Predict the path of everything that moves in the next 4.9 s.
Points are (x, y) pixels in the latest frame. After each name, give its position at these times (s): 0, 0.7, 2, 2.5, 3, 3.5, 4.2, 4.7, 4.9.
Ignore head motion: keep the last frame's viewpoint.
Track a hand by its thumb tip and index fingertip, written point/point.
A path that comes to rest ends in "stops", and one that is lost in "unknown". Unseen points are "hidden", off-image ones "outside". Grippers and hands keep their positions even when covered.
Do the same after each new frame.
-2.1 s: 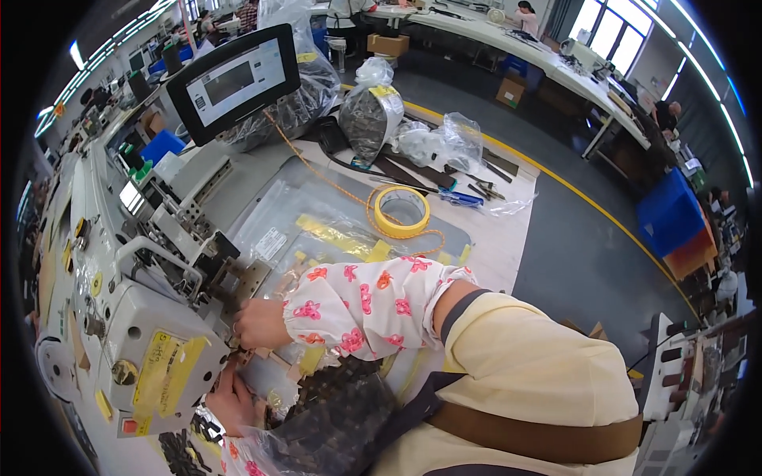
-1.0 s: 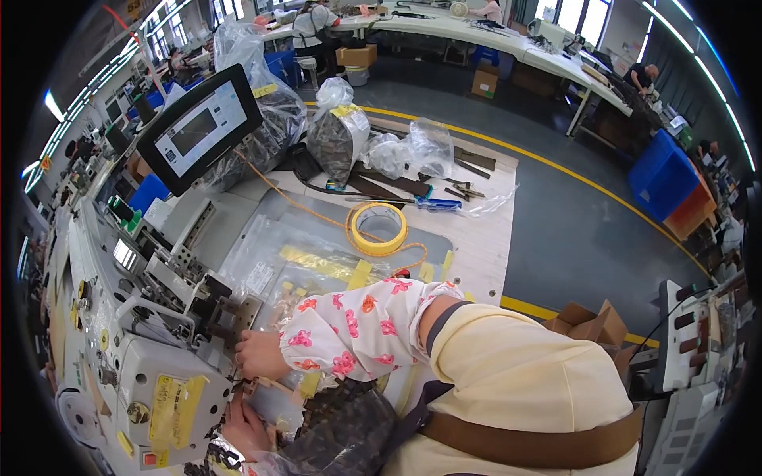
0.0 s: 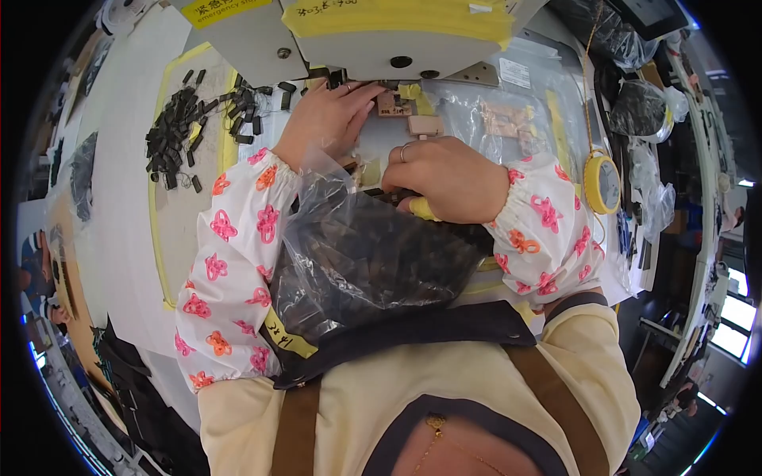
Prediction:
small dark leather strip: hidden (391, 127) (401, 102) (396, 103) (394, 101) (393, 102) (392, 99) (392, 99) (388, 91)
left hand: (359, 107)/(369, 90) (363, 115)/(363, 97) (365, 114)/(391, 105) (356, 113)/(375, 109) (362, 128)/(390, 108) (349, 111)/(374, 98) (351, 111)/(370, 99) (348, 110)/(370, 100) (348, 105)/(371, 95)
right hand: (401, 202)/(396, 189) (405, 149)/(417, 140) (424, 111)/(411, 99) (425, 115)/(408, 107) (417, 116)/(404, 106) (419, 116)/(407, 107) (424, 110)/(406, 101) (422, 106)/(403, 101) (423, 102)/(401, 97)

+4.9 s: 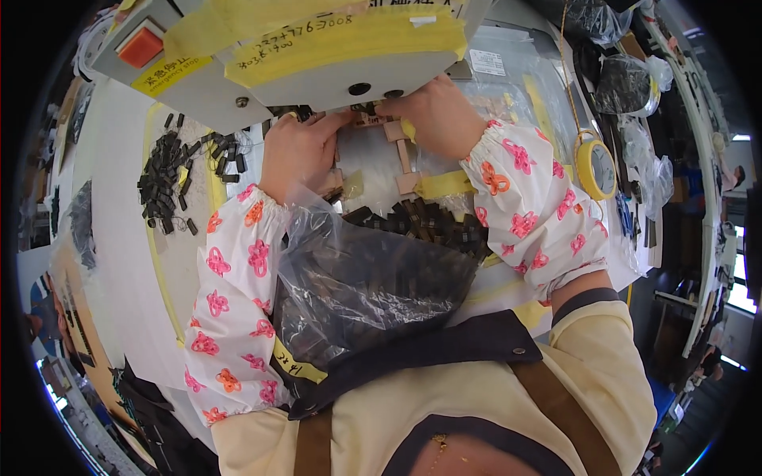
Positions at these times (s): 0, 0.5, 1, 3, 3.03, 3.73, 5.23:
small dark leather strip: hidden hidden (436, 234) (386, 118) (386, 118) (388, 121) (376, 120)
left hand: (330, 129)/(351, 116) (239, 136)/(241, 127) (321, 140)/(318, 118) (335, 127)/(344, 117) (339, 128)/(349, 116) (330, 134)/(342, 122) (338, 137)/(363, 126)
right hand: (404, 115)/(382, 113) (453, 199)/(439, 179) (444, 246)/(438, 229) (423, 122)/(410, 114) (423, 122)/(410, 113) (421, 119)/(405, 109) (408, 130)/(389, 122)

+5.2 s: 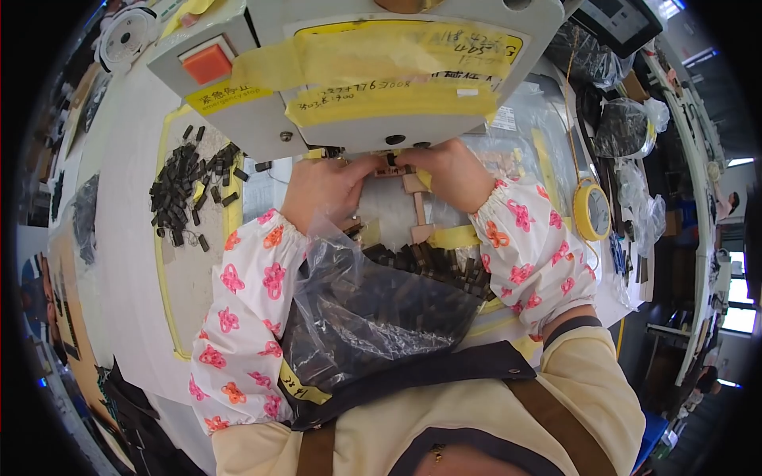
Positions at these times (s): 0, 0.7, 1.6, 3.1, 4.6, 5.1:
left hand: (354, 172)/(378, 163) (352, 163)/(374, 149) (344, 170)/(365, 156) (259, 133)/(250, 116) (352, 158)/(357, 144) (358, 155)/(361, 138)
right hand: (419, 170)/(402, 161) (419, 163)/(403, 155) (421, 165)/(400, 159) (382, 267)/(374, 249) (392, 159)/(390, 152) (405, 169)/(402, 160)

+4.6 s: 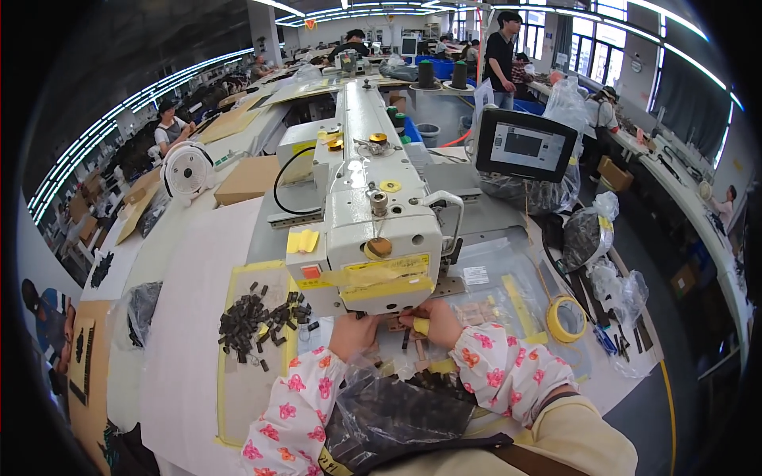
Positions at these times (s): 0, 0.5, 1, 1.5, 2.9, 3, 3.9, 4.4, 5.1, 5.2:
small dark leather strip: (406, 338) (402, 334) (397, 336) (395, 335) (408, 310) (409, 310) (405, 318) stops
left hand: (376, 320)/(379, 310) (380, 318)/(381, 306) (356, 325)/(357, 316) (209, 295)/(226, 309) (375, 315)/(377, 310) (377, 316)/(378, 311) (379, 328)/(389, 321) (381, 326)/(396, 317) stops
right hand: (403, 319)/(402, 315) (413, 326)/(411, 320) (408, 329)/(408, 324) (406, 328)/(406, 324) (421, 318)/(416, 312) (421, 318)/(416, 312) (426, 319)/(420, 316) (418, 321)/(411, 317) stops

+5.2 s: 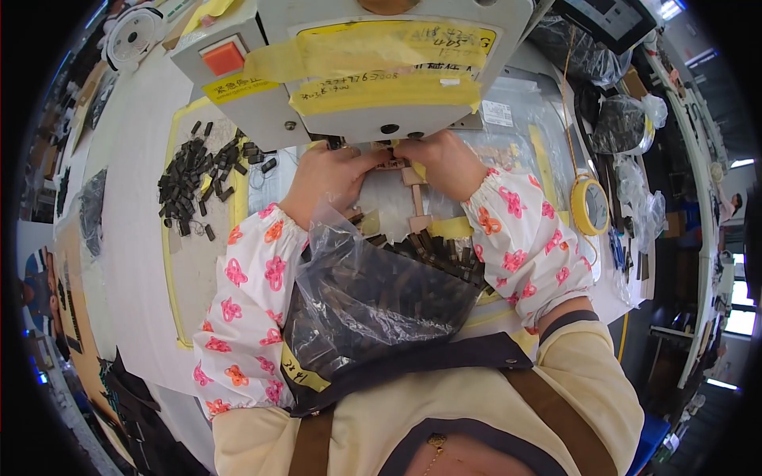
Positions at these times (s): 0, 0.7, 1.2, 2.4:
left hand: (363, 167)/(382, 156) (364, 172)/(378, 158) (353, 164)/(372, 147) (349, 166)/(367, 150)

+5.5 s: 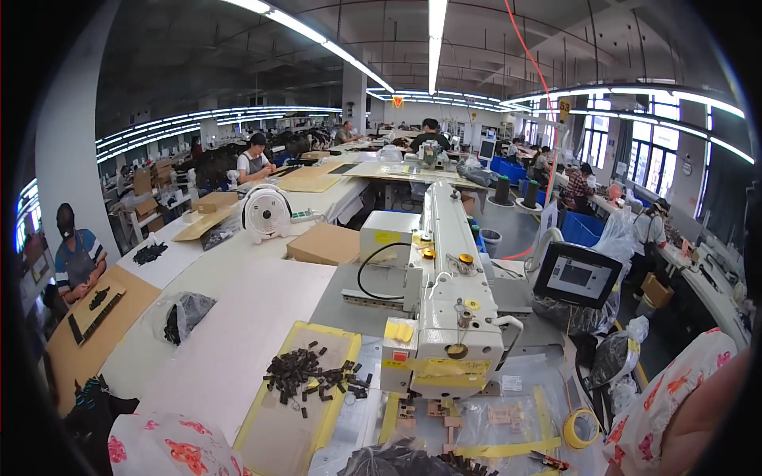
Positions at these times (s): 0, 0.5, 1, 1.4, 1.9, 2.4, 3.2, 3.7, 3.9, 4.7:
small dark leather strip: hidden hidden hidden hidden hidden hidden hidden (443, 449) (433, 439) (431, 421)

